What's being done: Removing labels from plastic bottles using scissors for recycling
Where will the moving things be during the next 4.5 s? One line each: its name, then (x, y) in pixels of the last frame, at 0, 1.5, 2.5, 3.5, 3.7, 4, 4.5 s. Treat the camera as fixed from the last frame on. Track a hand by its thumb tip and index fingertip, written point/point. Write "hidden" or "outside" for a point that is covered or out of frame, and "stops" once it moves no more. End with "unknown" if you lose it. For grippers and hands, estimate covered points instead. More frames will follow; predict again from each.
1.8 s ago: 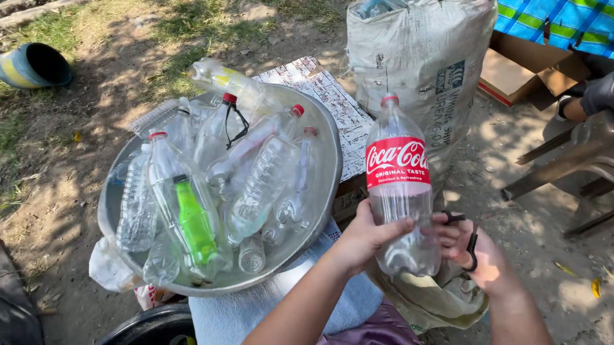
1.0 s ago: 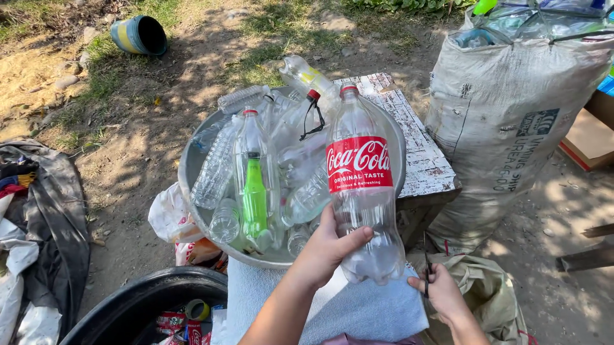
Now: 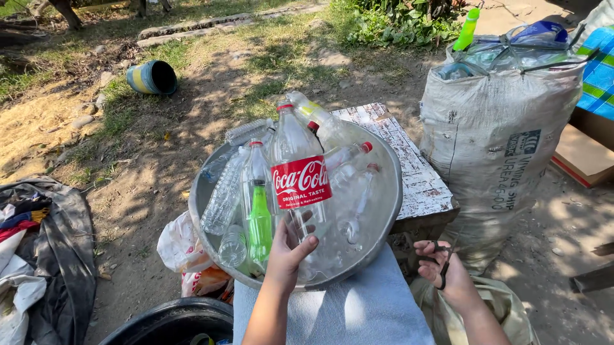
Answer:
large clear Coca-Cola bottle with red label: (302, 192) (207, 218) (265, 220) (277, 217) (304, 210) (325, 214) (325, 222)
black scissors: (441, 259) (387, 238) (373, 112) (362, 161) (372, 188) (381, 199) (380, 233)
metal basin of plastic bottles: (296, 201) (314, 211) (312, 210) (321, 208) stops
left hand: (314, 242)/(301, 212) (228, 258)/(222, 224) (273, 264)/(265, 234) (287, 261)/(276, 225) (312, 261)/(294, 222) (332, 273)/(301, 222) (330, 276)/(301, 226)
right hand: (423, 269)/(427, 253) (383, 258)/(405, 248) (350, 127)/(376, 122) (342, 174)/(370, 141) (344, 212)/(357, 185) (352, 220)/(357, 202) (350, 255)/(362, 229)

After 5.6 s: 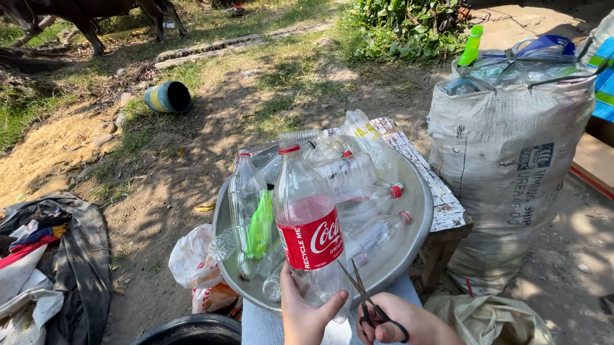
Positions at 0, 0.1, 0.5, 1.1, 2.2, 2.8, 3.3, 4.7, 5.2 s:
large clear Coca-Cola bottle with red label: (312, 238) (314, 237) (319, 236) (331, 233) (324, 246) (319, 252) (325, 252) (346, 261) (349, 264)
black scissors: (365, 298) (364, 300) (360, 299) (368, 292) (372, 296) (371, 297) (373, 298) (388, 303) (393, 302)
left hand: (342, 295)/(296, 256) (344, 294)/(296, 257) (348, 293)/(297, 259) (342, 298)/(311, 257) (355, 313)/(317, 272) (356, 310)/(314, 272) (354, 316)/(324, 274) (368, 332)/(344, 279) (365, 337)/(346, 285)
right hand: (387, 332)/(368, 334) (383, 335)/(371, 338) (372, 328)/(358, 328) (356, 323)/(364, 325) (368, 322)/(375, 325) (365, 326)/(373, 332) (366, 328)/(387, 332) (375, 332)/(405, 321) (379, 332)/(413, 317)

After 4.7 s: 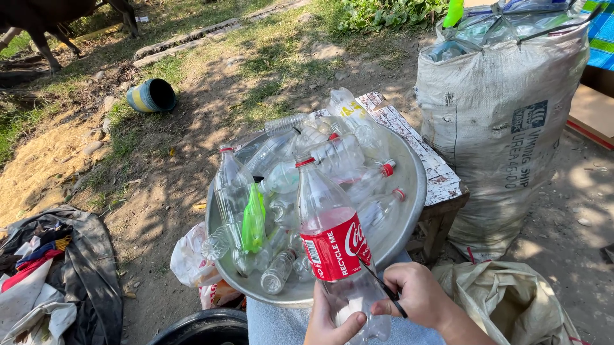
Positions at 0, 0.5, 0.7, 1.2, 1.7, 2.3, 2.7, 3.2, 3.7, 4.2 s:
large clear Coca-Cola bottle with red label: (337, 247) (341, 249) (342, 249) (343, 247) (342, 248) (339, 267) (331, 271) (330, 274) (332, 275) (336, 278)
black scissors: (382, 284) (387, 283) (388, 284) (387, 284) (386, 283) (379, 294) (376, 299) stops
left hand: (363, 315)/(337, 265) (362, 320)/(341, 270) (362, 320)/(341, 270) (366, 317)/(339, 265) (364, 319)/(342, 268) (352, 310)/(312, 259) (338, 293)/(301, 259) (342, 300)/(298, 264) (344, 303)/(302, 266) (342, 309)/(306, 265)
right hand: (371, 314)/(401, 299) (375, 313)/(408, 295) (377, 315)/(408, 296) (375, 317)/(403, 296) (373, 312)/(406, 296) (373, 328)/(399, 300) (369, 336)/(391, 301) (365, 338)/(389, 302) (371, 339)/(400, 308) (378, 339)/(404, 306)

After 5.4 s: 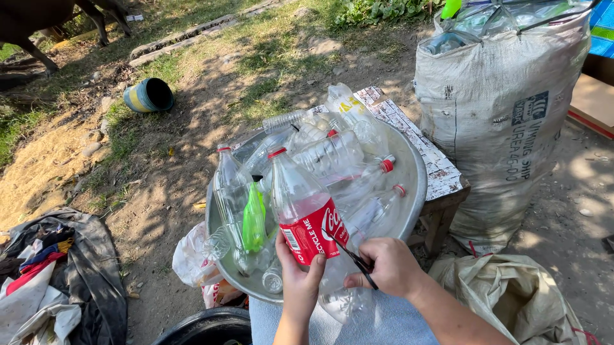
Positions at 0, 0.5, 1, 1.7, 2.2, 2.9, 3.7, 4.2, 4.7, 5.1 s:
large clear Coca-Cola bottle with red label: (314, 231) (295, 175) (294, 161) (298, 173) (301, 171) stops
black scissors: (352, 257) (331, 195) (326, 179) (328, 190) (332, 197) stops
left hand: (322, 256)/(285, 227) (303, 197)/(263, 175) (312, 178)/(267, 161) (315, 193)/(279, 182) (313, 226)/(278, 200) (310, 229)/(286, 204) (310, 230)/(287, 205) (309, 230)/(287, 206) (316, 233)/(290, 208) (317, 233)/(288, 208)
right hand: (343, 287)/(374, 271) (317, 214)/(346, 216) (311, 192)/(336, 193) (315, 202)/(334, 202) (318, 212)/(336, 210) (321, 207)/(333, 213) (324, 207)/(337, 213) (333, 208)/(340, 215) stops

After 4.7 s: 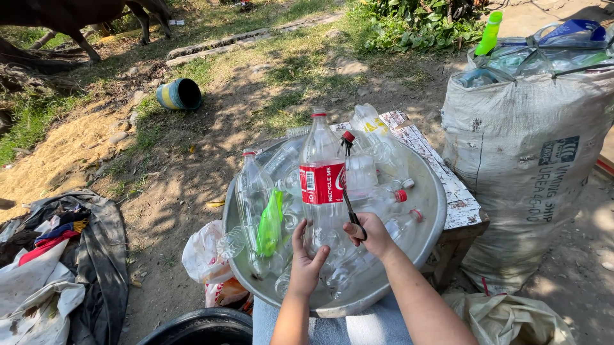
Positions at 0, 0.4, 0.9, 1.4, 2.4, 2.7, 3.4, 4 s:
right hand: (344, 226)/(353, 235) (346, 226)/(354, 239) (339, 227)/(350, 239) (340, 226)/(358, 236) (339, 225)/(351, 237) (338, 227)/(361, 235) (344, 230)/(352, 238) (343, 227)/(370, 230)

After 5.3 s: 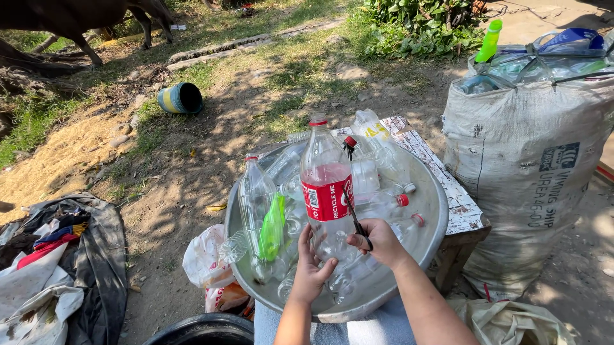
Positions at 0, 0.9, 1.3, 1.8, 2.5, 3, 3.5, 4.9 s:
right hand: (348, 240)/(357, 243) (351, 239)/(360, 242) (349, 236)/(374, 236) (353, 239)/(365, 244) (344, 237)/(364, 245) (346, 238)/(364, 243) (344, 234)/(352, 247) (343, 235)/(355, 247)

